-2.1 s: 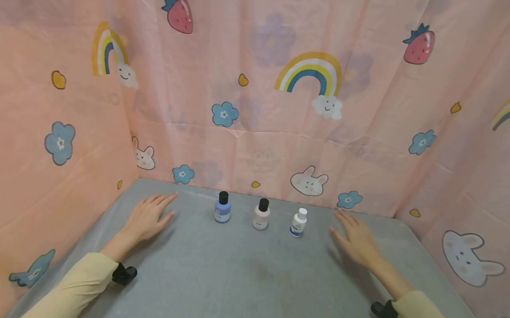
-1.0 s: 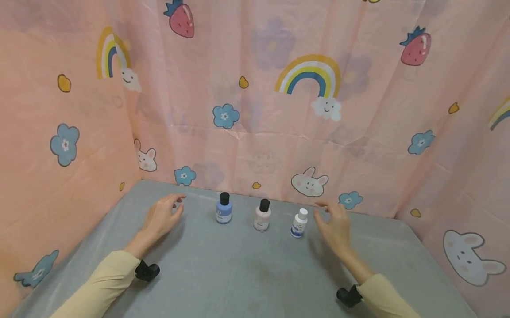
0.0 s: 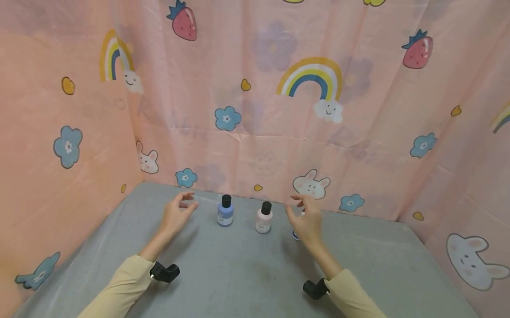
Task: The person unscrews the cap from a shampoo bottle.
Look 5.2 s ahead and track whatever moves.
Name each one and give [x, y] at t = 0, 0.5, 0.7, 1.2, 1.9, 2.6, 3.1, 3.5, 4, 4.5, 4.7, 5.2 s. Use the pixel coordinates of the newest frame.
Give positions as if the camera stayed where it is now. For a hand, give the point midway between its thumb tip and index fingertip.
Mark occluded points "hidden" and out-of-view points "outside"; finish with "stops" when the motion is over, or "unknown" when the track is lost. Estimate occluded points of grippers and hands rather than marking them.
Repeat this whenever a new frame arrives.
left hand: [204, 197] [207, 196] [209, 195] [216, 193] [220, 194] [228, 201] [231, 206] stops
right hand: [296, 200] [279, 199] [273, 195] [259, 192] [244, 188] [240, 190] [236, 191] [235, 192] [234, 193] [232, 196] stops

